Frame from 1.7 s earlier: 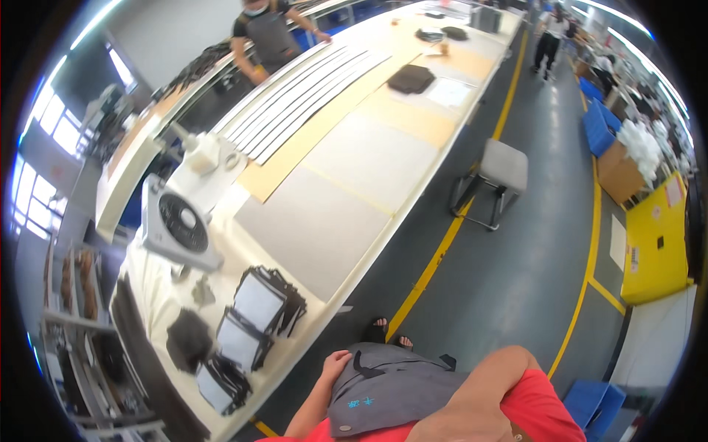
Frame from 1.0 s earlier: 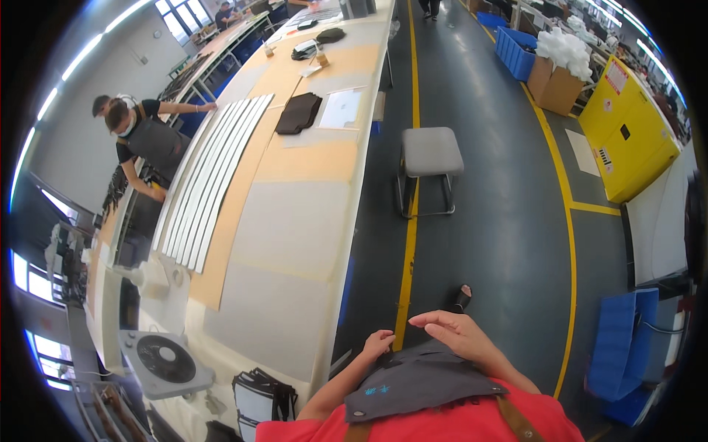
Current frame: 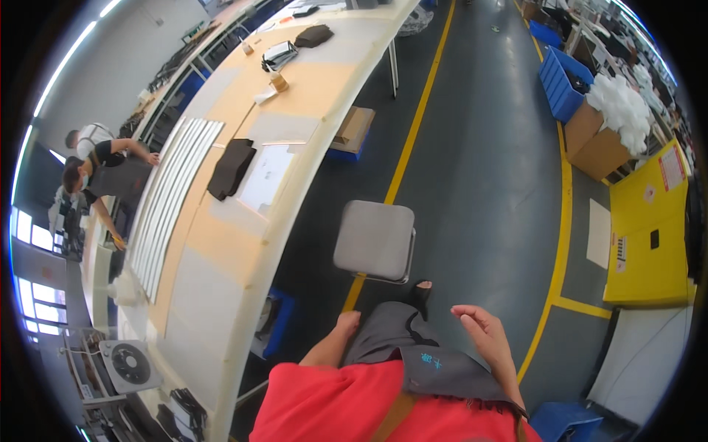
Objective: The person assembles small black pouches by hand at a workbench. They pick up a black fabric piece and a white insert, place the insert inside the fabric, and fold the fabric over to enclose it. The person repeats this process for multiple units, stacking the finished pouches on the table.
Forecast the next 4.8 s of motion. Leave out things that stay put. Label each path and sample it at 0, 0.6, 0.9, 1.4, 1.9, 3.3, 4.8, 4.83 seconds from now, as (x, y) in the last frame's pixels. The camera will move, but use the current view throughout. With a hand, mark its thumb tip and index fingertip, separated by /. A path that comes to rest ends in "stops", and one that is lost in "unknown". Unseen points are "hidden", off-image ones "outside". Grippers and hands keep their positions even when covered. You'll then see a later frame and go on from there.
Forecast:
gray padded stool: (375, 240) (377, 234) (369, 219) stops
stack of black fabric pieces: (313, 36) (313, 36) (313, 36) (313, 36) (313, 36) (315, 37) (336, 33) (336, 33)
left hand: (360, 313)/(358, 317) (383, 244)/(383, 244) (406, 265)/(409, 269) (384, 182)/(387, 184) (343, 97)/(342, 104) (317, 49)/(316, 63) (285, 70)/(288, 84) (285, 70)/(288, 84)
right hand: (463, 317)/(455, 310) (500, 172)/(491, 174) (494, 105)/(487, 108) (417, 73)/(413, 78) (372, 44)/(367, 45) (318, 37)/(319, 44) (280, 61)/(287, 70) (280, 60)/(286, 70)

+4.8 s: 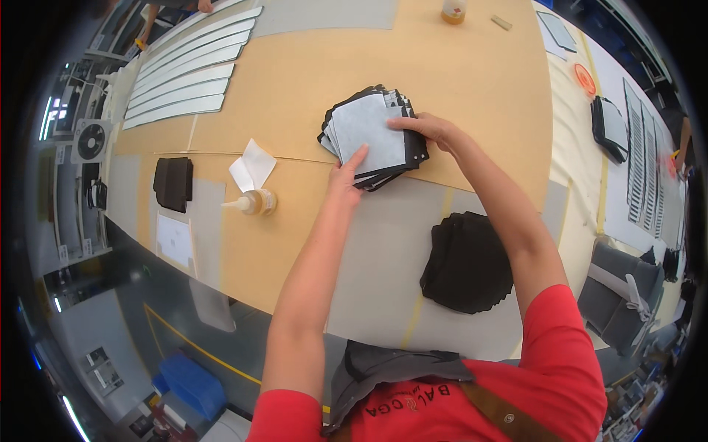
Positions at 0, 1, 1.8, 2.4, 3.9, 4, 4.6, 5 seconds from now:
stack of black fabric with white inserts: (372, 136) (342, 279) (333, 357) (444, 375) (543, 185) (540, 179) (521, 172) (533, 184)
left hand: (365, 145)/(358, 149) (368, 272)/(344, 231) (313, 346)/(326, 327) (430, 367)/(439, 341) (531, 177)/(524, 167) (528, 167)/(521, 158) (469, 168)/(455, 148) (417, 253)/(401, 236)
right hand: (388, 125)/(397, 130) (402, 266)/(382, 276) (416, 337)/(381, 309) (462, 373)/(481, 343) (565, 188)/(557, 172) (564, 180)/(555, 164) (544, 168)/(539, 158) (515, 250)/(524, 231)

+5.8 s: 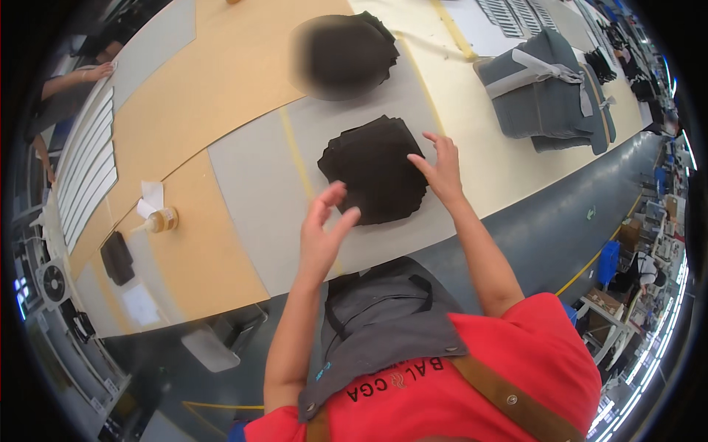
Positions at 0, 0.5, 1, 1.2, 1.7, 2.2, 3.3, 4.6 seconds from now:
notched black fabric piece: hidden (376, 165) (254, 292) (216, 272) (212, 273) (199, 278) stops
notched black fabric piece: hidden hidden hidden hidden hidden hidden (349, 195) (219, 265)
left hand: (358, 214)/(339, 187) outside (264, 307)/(234, 273) (215, 283)/(214, 275) (208, 286)/(206, 287) (202, 294)/(191, 292) (316, 267)/(309, 252) (214, 288)/(218, 290)
right hand: (410, 158)/(426, 133) (405, 153)/(409, 144) (268, 264)/(265, 259) (214, 251)/(214, 242) (217, 256)/(224, 252) (225, 249)/(227, 234) (379, 195)/(370, 188) (215, 238)/(219, 233)

